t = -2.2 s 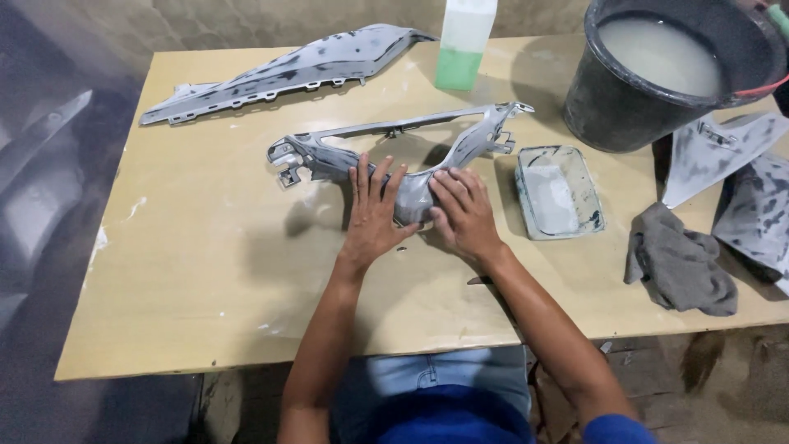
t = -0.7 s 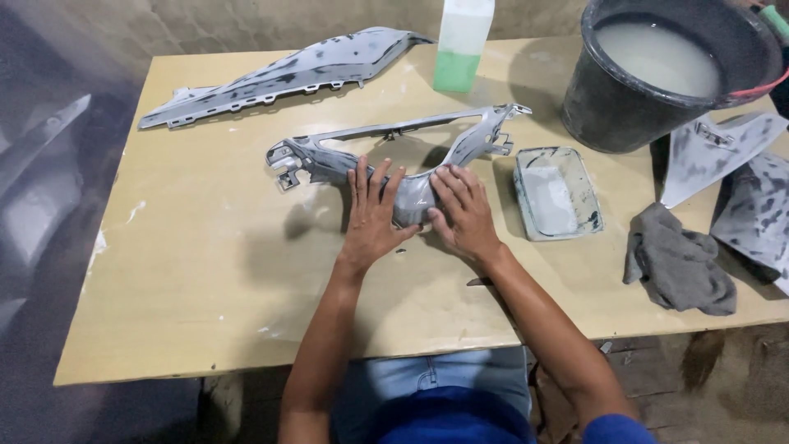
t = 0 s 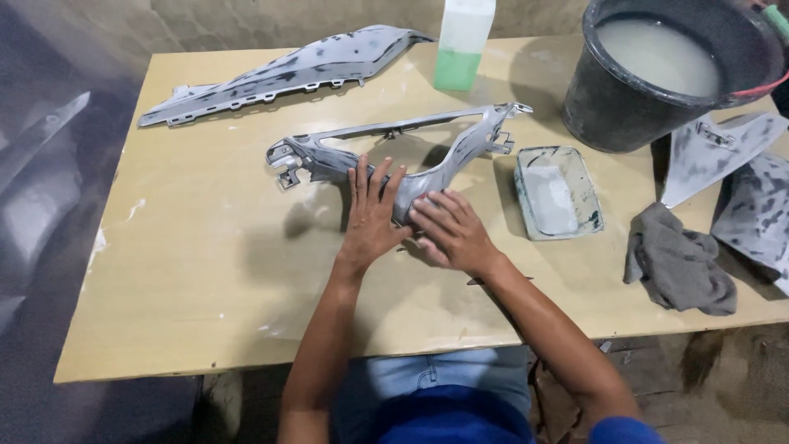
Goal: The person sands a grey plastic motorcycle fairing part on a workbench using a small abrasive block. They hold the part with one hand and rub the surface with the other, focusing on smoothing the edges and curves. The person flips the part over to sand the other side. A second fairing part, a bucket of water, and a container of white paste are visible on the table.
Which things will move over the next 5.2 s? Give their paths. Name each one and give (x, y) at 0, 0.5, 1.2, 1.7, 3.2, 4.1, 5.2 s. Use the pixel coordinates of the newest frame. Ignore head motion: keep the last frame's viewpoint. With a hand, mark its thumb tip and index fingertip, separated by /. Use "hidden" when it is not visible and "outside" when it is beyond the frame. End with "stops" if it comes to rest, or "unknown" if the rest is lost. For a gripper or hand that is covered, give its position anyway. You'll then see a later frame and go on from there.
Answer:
right hand: (419, 237)/(412, 206) (433, 214)/(427, 184) (426, 218)/(422, 186) (425, 225)/(424, 190) (421, 232)/(418, 198) (430, 219)/(430, 184) (433, 210)/(436, 176)

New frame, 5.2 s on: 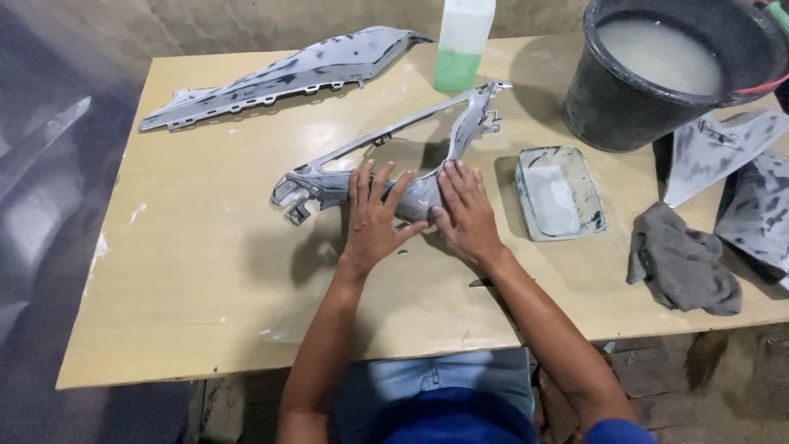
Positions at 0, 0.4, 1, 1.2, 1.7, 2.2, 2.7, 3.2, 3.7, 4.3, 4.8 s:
right hand: (430, 211)/(433, 177) (431, 215)/(435, 180) (426, 223)/(426, 191) (419, 233)/(421, 197) (427, 216)/(426, 183) (419, 221)/(422, 183) (414, 226)/(415, 190) (427, 216)/(429, 179) (419, 238)/(415, 203) (425, 227)/(425, 191) (421, 234)/(414, 209)

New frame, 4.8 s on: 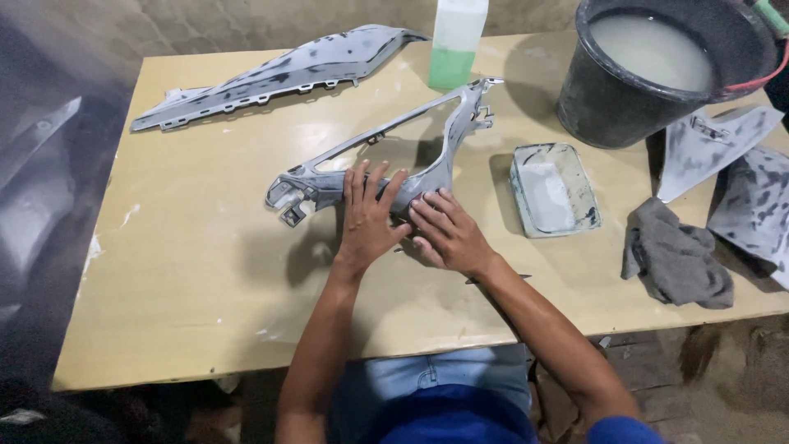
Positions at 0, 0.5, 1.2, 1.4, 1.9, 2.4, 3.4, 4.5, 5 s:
small abrasive pad: hidden (431, 198) (422, 210) (447, 189) (441, 194) (422, 207) (438, 194) (424, 207) (436, 192)
right hand: (419, 232)/(411, 208) (433, 221)/(425, 201) (426, 223)/(418, 206) (446, 208)/(437, 192) (440, 214)/(431, 197) (428, 222)/(419, 208) (437, 214)/(427, 199) (426, 224)/(420, 203) (434, 217)/(427, 197)

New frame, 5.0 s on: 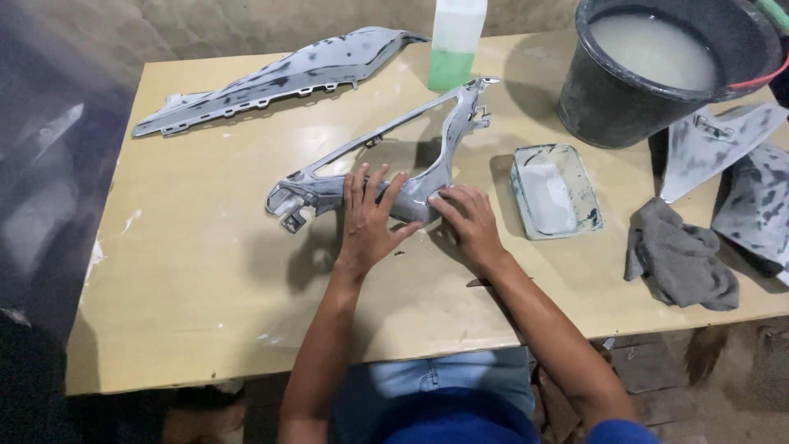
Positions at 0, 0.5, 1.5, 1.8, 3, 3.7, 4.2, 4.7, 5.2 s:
small abrasive pad: (436, 195) (423, 207) (438, 193) (438, 194) (443, 191) (438, 192) (434, 193) (420, 207) (423, 204)

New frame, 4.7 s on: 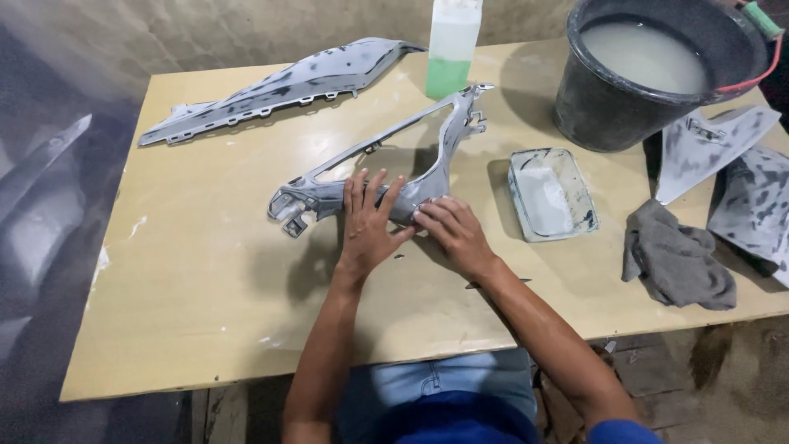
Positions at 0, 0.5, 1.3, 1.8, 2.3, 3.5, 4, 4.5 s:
small abrasive pad: (419, 213) (421, 210) (428, 204) (420, 211) (422, 211) (434, 197) (419, 211) (435, 196)
right hand: (421, 233)/(416, 211) (425, 230)/(416, 209) (431, 218)/(419, 203) (428, 220)/(416, 205) (429, 221)/(416, 206) (435, 214)/(424, 196) (428, 224)/(416, 206) (430, 218)/(422, 200)

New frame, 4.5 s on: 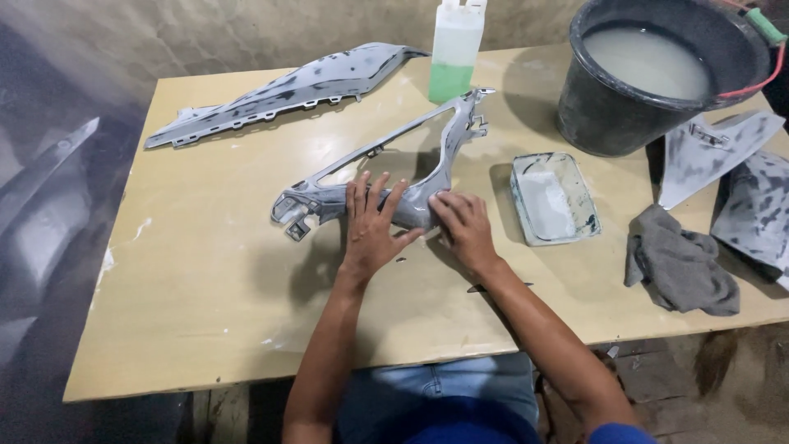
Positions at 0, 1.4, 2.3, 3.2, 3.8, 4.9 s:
small abrasive pad: (438, 199) (425, 214) (427, 215) (433, 210) (443, 199) (427, 212)

